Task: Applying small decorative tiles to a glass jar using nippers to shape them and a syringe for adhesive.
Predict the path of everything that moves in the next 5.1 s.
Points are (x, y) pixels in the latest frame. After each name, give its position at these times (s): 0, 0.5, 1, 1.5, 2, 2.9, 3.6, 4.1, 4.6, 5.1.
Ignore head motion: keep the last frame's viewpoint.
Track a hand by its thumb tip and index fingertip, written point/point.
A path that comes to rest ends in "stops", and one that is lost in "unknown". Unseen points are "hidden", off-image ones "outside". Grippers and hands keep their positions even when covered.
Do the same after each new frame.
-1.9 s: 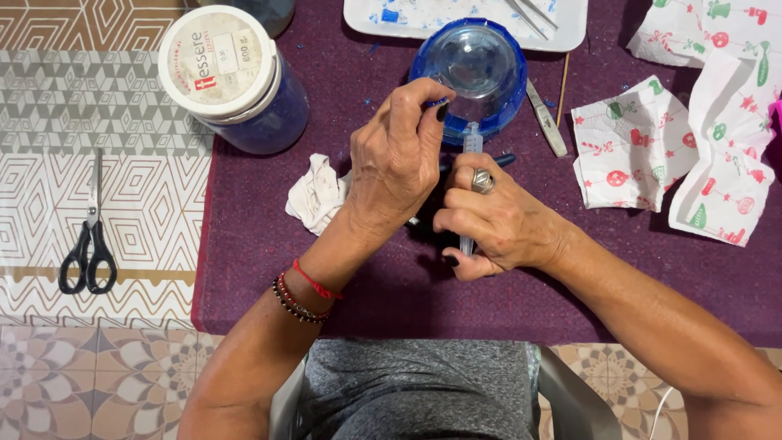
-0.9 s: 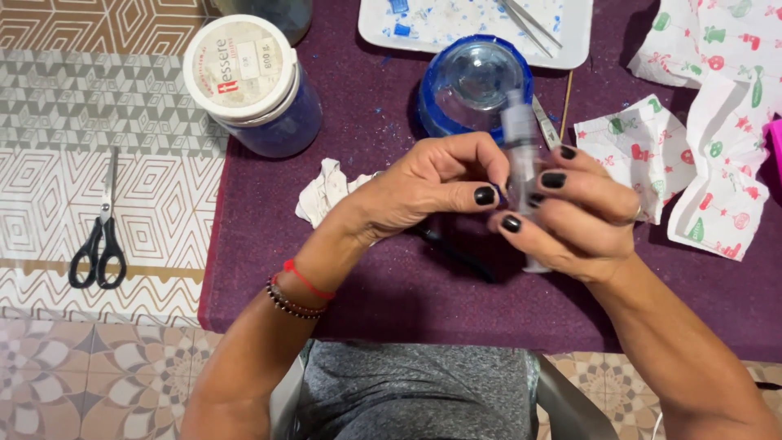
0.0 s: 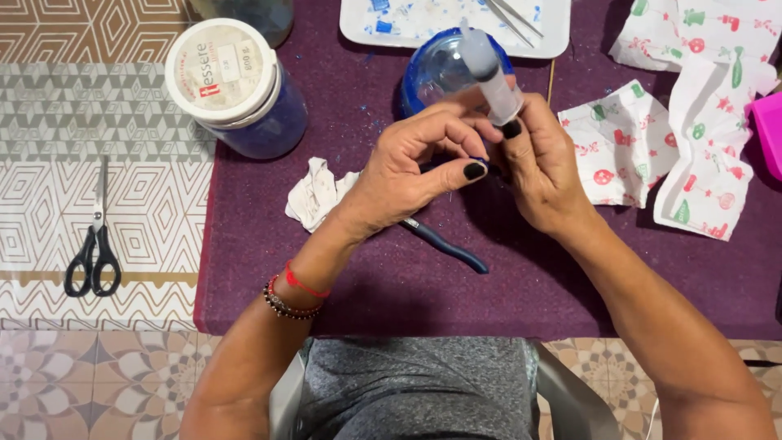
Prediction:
clear plastic syringe: (494, 83) (574, 66) (566, 60) (569, 52) (580, 47) (555, 88) (508, 86) stops
small blue glass tile: (487, 164) (426, 87) (427, 86) (427, 84) (426, 81) (434, 88) (463, 127) (474, 138) (472, 133) (464, 133)
left hand: (484, 168)/(480, 161) (430, 94)/(419, 73) (429, 89)/(421, 80) (428, 90)/(422, 82) (426, 86)/(421, 75) (435, 98)/(431, 76) (454, 119)/(460, 118) (462, 128)/(453, 133) (466, 151)/(412, 39) (446, 136)/(411, 37)
right hand: (512, 125)/(494, 124) (545, 110)/(531, 131) (551, 107)/(537, 139) (561, 98)/(550, 145) (567, 88)/(564, 145) (556, 121)/(583, 133) (570, 85)/(573, 70) (480, 136)/(482, 134) (474, 120)/(489, 101) (473, 114)/(469, 104)

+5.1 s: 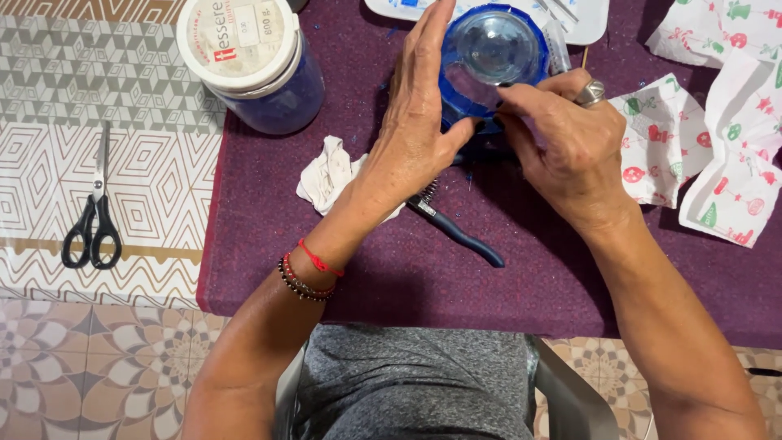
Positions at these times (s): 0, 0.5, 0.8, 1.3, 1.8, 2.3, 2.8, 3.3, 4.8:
left hand: (470, 119)/(447, 6) (470, 119)/(442, 10) (475, 118)/(435, 11) (483, 115)/(432, 14) (482, 122)/(438, 12) (490, 112)/(430, 0) (493, 115)/(433, 0) (485, 115)/outside (477, 119)/outside
right hand: (505, 97)/(504, 84) (500, 97)/(505, 72) (507, 98)/(495, 85) (509, 104)/(543, 48) (513, 101)/(570, 41) (505, 112)/(574, 25) (499, 115)/(569, 27) (500, 117)/(567, 29) (487, 106)/(574, 19)

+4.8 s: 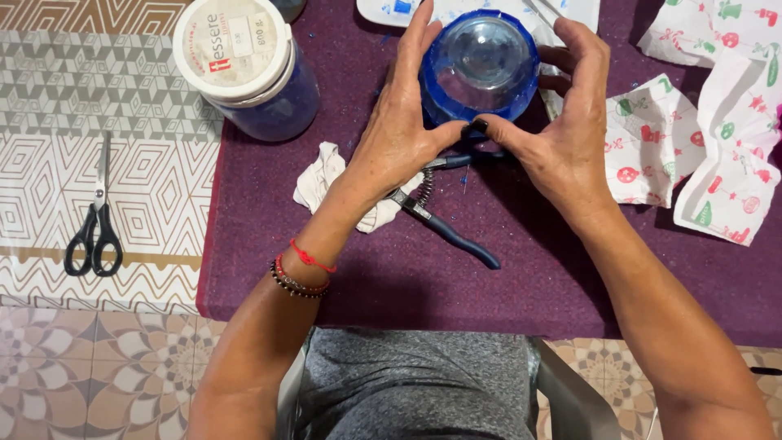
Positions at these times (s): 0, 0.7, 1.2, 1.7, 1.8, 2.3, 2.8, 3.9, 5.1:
clear plastic syringe: (551, 83) (551, 83) (551, 83) (551, 83) (551, 83) (551, 83) (551, 83) (590, 67) (581, 61)
small blue glass tile: (474, 127) (494, 121) stops
left hand: (469, 123)/(426, 7) (480, 112)/(442, 12) (483, 122)/(432, 3) (485, 119)/(431, 3) (480, 121)/(428, 2) (485, 105)/(433, 10) (494, 109)/(475, 36) (498, 121)/(473, 34) (463, 156)/(463, 163)
right hand: (477, 111)/(560, 24) (507, 110)/(538, 27) (517, 95)/(587, 3) (511, 111)/(596, 6) (577, 69)/(599, 18) (543, 147)/(529, 147) (599, 73)/(583, 57) (550, 110)/(559, 112) (577, 90)/(601, 87)

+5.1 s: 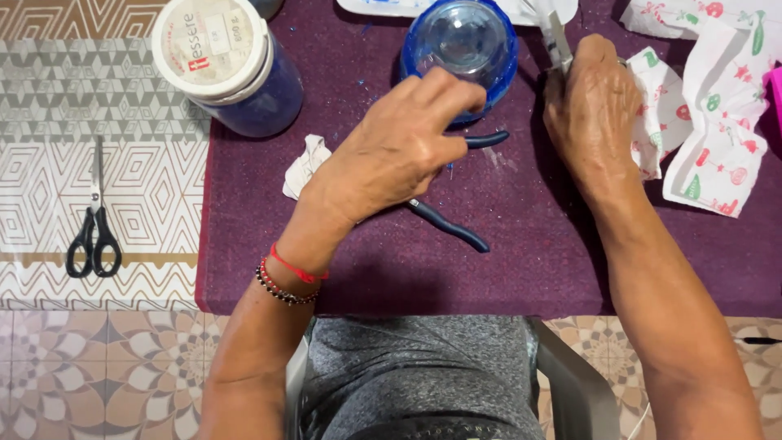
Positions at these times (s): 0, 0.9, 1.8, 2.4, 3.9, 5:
clear plastic syringe: (557, 43) (569, 22) (550, 35) (513, 38) (668, 15) (491, 107)
blue-headed pin: (450, 171) hidden (450, 67) (476, 102) hidden hidden
metal nail file with white handle: hidden (609, 58) (661, 46) (567, 49) (729, 36) hidden
small torn printed paper napkin: (656, 112) (656, 112) (656, 112) (656, 112) (567, 102) (471, 135)
left hand: (445, 144)/(445, 150) (470, 136)/(456, 149) (444, 85)/(449, 61) (455, 103)/(450, 81) (516, 49)/(500, 66) (446, 16)/(428, 31)
right hand: (560, 72)/(584, 67) (581, 61)/(593, 68) (581, 55)/(630, 80) (542, 76)/(521, 47) (665, 69)/(646, 45) (495, 133)/(517, 99)

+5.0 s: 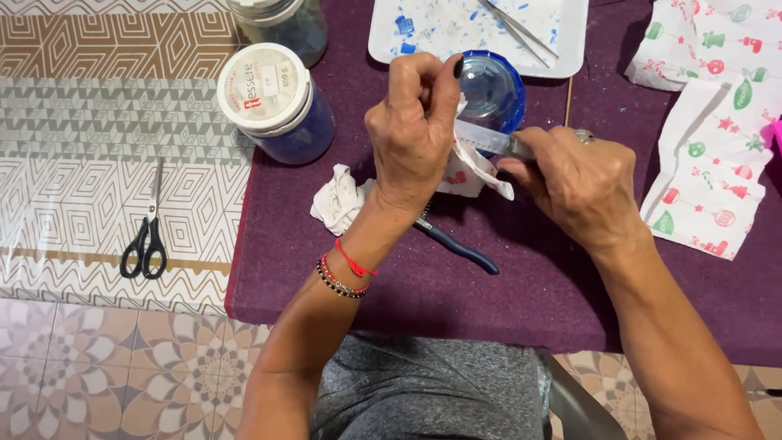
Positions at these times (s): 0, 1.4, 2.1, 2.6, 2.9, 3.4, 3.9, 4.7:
clear plastic syringe: (495, 142) outside (537, 101) (501, 105) (462, 112) (490, 113) (531, 116) (530, 147)
blue-headed pin: hidden hidden hidden (520, 143) (507, 128) (534, 147) (634, 93) (564, 125)
metal nail file with white handle: hidden hidden (564, 125) (539, 121) (570, 151) (544, 168) stops
small torn printed paper napkin: (474, 165) (647, 93) (606, 121) stops
left hand: (456, 67)/(440, 78) outside (429, 58)/(444, 71) (507, 122)/(509, 130) (488, 110)/(480, 114) (527, 141)/(513, 134) (486, 158)/(516, 154) (528, 166)/(550, 128)
right hand: (501, 165)/(521, 136) outside/(741, 142) (545, 134)/(550, 119) (540, 131)/(510, 154) (527, 129)/(522, 115) (515, 143)/(549, 109) (624, 91)/(641, 79) (587, 105)/(583, 94)

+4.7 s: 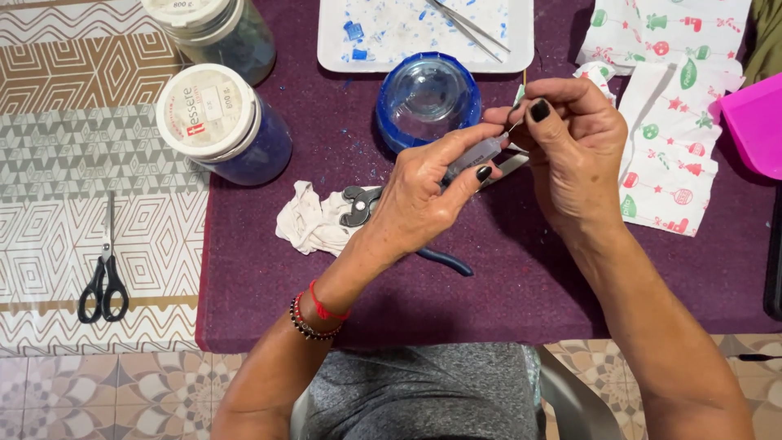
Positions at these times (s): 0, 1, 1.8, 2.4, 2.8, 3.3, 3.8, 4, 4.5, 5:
clear plastic syringe: (474, 156) (470, 152) (454, 148) (557, 92) (533, 88) stops
blue-headed pin: (514, 125) (502, 126) (478, 117) hidden hidden hidden hidden hidden hidden hidden
metal nail file with white handle: (506, 167) (506, 167) (506, 167) (506, 167) (474, 188) (505, 174) (536, 63) (548, 80) (506, 122) (498, 137)
left hand: (484, 169)/(500, 129) (480, 161)/(490, 119) (468, 161)/(456, 82) (428, 118)/(447, 104) (467, 127)/(371, 31) (474, 164)/(385, 37) (471, 165)/(402, 53) (468, 165)/(382, 53) (460, 160)/(369, 52) (411, 176)/(356, 37)
right hand: (533, 104)/(530, 92) (534, 123)/(504, 107) (445, 187)/(460, 185) (563, 115)/(581, 99) (507, 187)/(491, 165) (530, 169)/(522, 159) (549, 37)/(556, 44) (556, 26)/(554, 64) (509, 70)/(512, 109) (501, 101)/(494, 112)

